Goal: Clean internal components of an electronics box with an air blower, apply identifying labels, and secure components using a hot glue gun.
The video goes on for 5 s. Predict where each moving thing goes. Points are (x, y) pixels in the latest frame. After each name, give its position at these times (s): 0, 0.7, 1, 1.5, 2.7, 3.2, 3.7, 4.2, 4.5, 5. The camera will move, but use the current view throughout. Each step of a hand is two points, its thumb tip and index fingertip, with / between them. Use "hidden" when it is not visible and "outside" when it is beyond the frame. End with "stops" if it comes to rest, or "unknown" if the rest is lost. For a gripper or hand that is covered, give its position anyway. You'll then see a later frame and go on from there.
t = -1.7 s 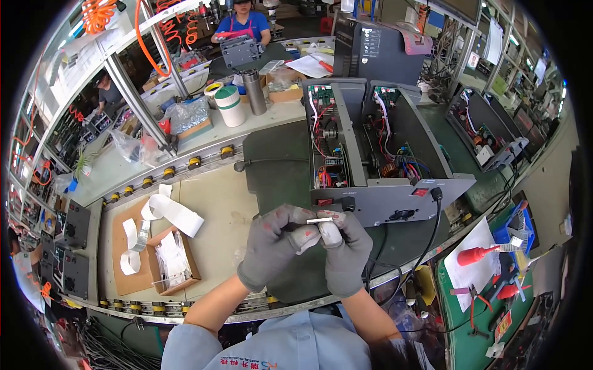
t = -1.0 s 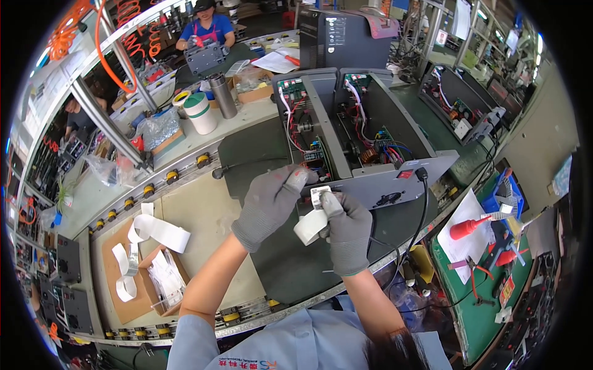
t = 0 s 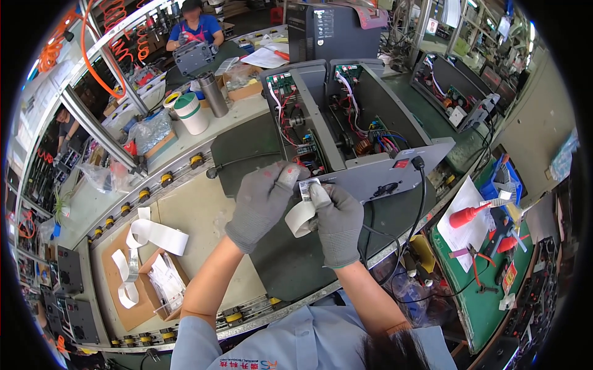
small white label strip: (303, 212) (263, 214) (162, 263) (155, 279) (167, 288) (164, 290) (161, 294) hidden hidden hidden
left hand: (297, 170)/(303, 171) (223, 190)/(233, 176) (154, 268)/(152, 259) (143, 278)/(140, 268) (166, 289)/(164, 282) (162, 291)/(155, 285) (158, 297)/(156, 294) (173, 291)/(172, 290) (162, 296)/(159, 287) (159, 290)/(153, 280)
right hand: (315, 186)/(311, 192) (255, 198)/(263, 189) (152, 252)/(159, 250) (145, 270)/(151, 269) (205, 274)/(201, 271) (197, 280)/(194, 280) (183, 284)/(184, 283) (165, 277)/(162, 279) (174, 282)/(171, 285) (234, 277)/(225, 274)

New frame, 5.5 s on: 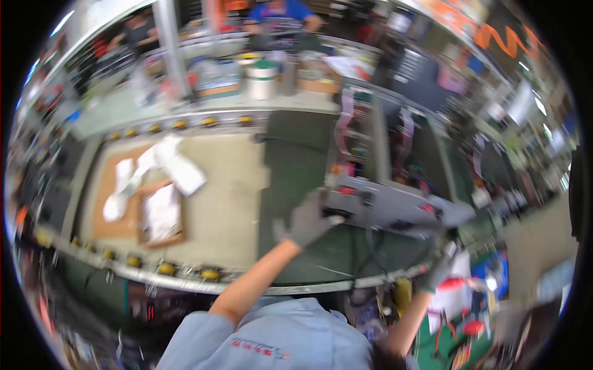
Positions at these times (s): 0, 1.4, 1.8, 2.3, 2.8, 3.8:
long strip of silver labels: (123, 189) (189, 194) (325, 238) (376, 282) (403, 282) (405, 288)
left hand: (341, 219)/(323, 189) (165, 173)/(166, 172) (336, 199)/(337, 211) (396, 271)/(399, 241) (415, 283)/(421, 269) (426, 271)/(425, 263)
right hand: (449, 245)/(455, 240) (348, 210)/(358, 198) (364, 216)/(360, 204) (424, 276)/(435, 259) (434, 287)/(432, 276) (433, 265)/(443, 263)

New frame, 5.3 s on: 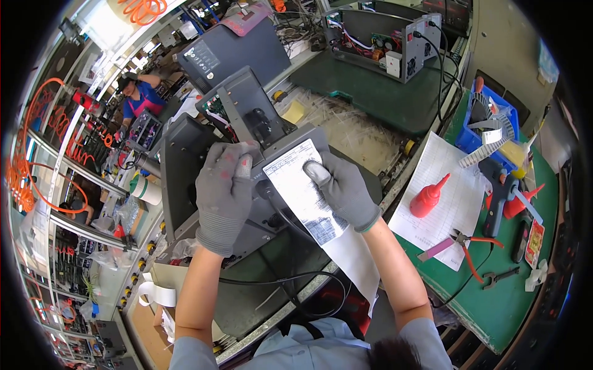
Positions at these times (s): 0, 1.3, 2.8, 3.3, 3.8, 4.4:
long strip of silver labels: (320, 217) (324, 218) (226, 326) (204, 332) (214, 332) (212, 324)
left hand: (245, 159)/(251, 146) (246, 158)/(252, 147) (181, 312)/(217, 286) (196, 337)/(193, 320) (213, 334)/(204, 322) (221, 320)/(211, 308)
right hand: (308, 166)/(309, 166) (307, 164)/(309, 164) (246, 288)/(231, 274) (206, 308)/(191, 302) (198, 322)/(192, 309) (206, 321)/(201, 309)

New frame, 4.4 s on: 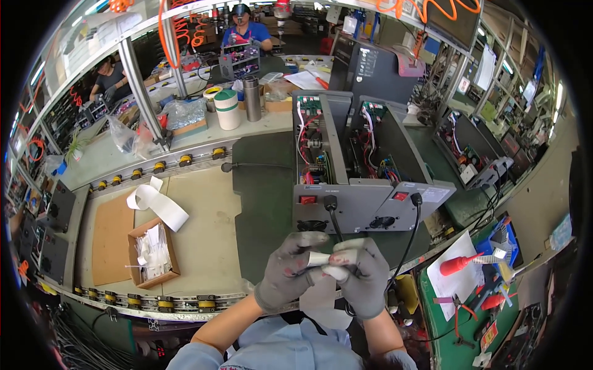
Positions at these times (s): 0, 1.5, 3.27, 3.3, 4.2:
long strip of silver labels: (322, 277) (331, 245) (319, 256) stops
left hand: (328, 278)/(326, 261) (325, 198)/(336, 181) (320, 195)/(328, 180) (321, 195)/(328, 180) (360, 195)/(359, 176)
right hand: (322, 272)/(335, 258) (369, 206)/(361, 208) (365, 206)/(360, 206) (365, 206)/(360, 206) (347, 270)/(353, 243)

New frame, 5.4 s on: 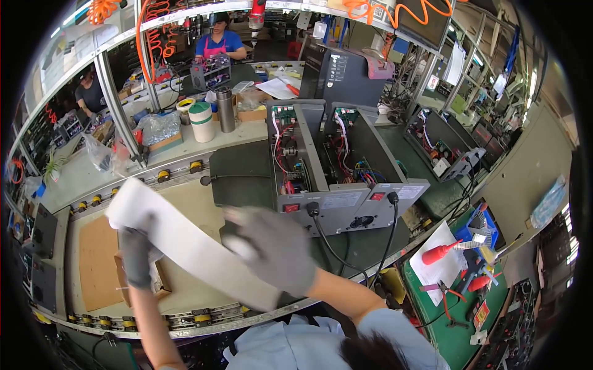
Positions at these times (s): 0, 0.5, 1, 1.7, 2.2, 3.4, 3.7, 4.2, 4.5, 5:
long strip of silver labels: (185, 242) (158, 223) (160, 187) stops
dark green conveyor pallet: (278, 203) (278, 203) (278, 203) (304, 208) (339, 200) (388, 155) stops
open gray electronics box: (304, 166) (304, 166) (304, 166) (336, 158) (369, 159) hidden hidden hidden hidden hidden
open gray electronics box: (366, 166) (366, 166) (366, 166) (396, 154) (412, 158) hidden hidden hidden hidden hidden
black power cord: (335, 257) (352, 282) (314, 266) (354, 267) (354, 267) hidden hidden hidden hidden hidden
gray-green conveyor pallet: (57, 259) (57, 259) (57, 259) (57, 259) (57, 259) (57, 259) (57, 259) (53, 264) (54, 266) (72, 259)
open gray electronics box: (39, 280) (39, 280) (39, 280) (39, 280) (39, 280) (39, 280) (39, 280) (39, 282) (40, 282) (52, 282)
open gray electronics box: (39, 229) (39, 229) (39, 229) (39, 229) (39, 229) (39, 229) (39, 229) (43, 237) (46, 241) (49, 230)
left hand: (149, 219)/(147, 213) (162, 211)/(148, 220) (246, 269)/(247, 261) (280, 231)/(260, 223) (305, 167)/(296, 169) (80, 287)/(74, 285) (69, 301)/(65, 297) (63, 307)/(58, 303) (66, 304)/(64, 304) (96, 307)/(95, 309)
right hand: (243, 237)/(241, 220) (344, 296)/(366, 272) (299, 241)/(291, 243) (317, 257)/(313, 255) (309, 260)/(327, 241) (352, 175)/(355, 169) (288, 193)/(282, 189) (143, 210)/(133, 200) (133, 212)/(123, 201) (175, 242)/(170, 236)

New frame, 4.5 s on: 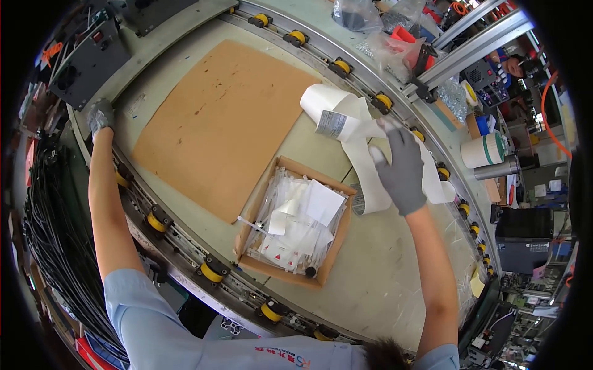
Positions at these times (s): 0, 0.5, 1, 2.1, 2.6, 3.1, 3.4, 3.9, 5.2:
long strip of silver labels: (398, 141) (398, 141) (398, 141) (458, 197) (279, 247) (189, 103) (203, 112) (185, 156) (295, 285)
gray-green conveyor pallet: (134, 48) (181, 68) (283, 149) (391, 247) outside (382, 216) (383, 228) (418, 243) (450, 289)
open gray electronics box: (88, 60) (101, 87) (185, 176) (332, 262) outside (332, 222) (334, 232) (409, 272) (418, 322)
open gray electronics box: (153, 11) (175, 1) (299, 40) (455, 191) outside (400, 130) (411, 140) (447, 179) (486, 268)
left hand: (107, 106)/(104, 103) (155, 167)/(150, 164) (258, 266)/(253, 244) (372, 347)/(374, 333) outside/(349, 340) (204, 141)/(192, 141) (224, 167)/(217, 162) (206, 163)/(188, 156) (460, 251)/(449, 218)
right hand: (375, 151)/(382, 122) (394, 264)/(397, 253) (386, 301)/(384, 294) (469, 231)/(474, 224) outside (401, 296)/(404, 285) (411, 301)/(416, 291) (437, 323)/(435, 316) (458, 342)/(473, 327)

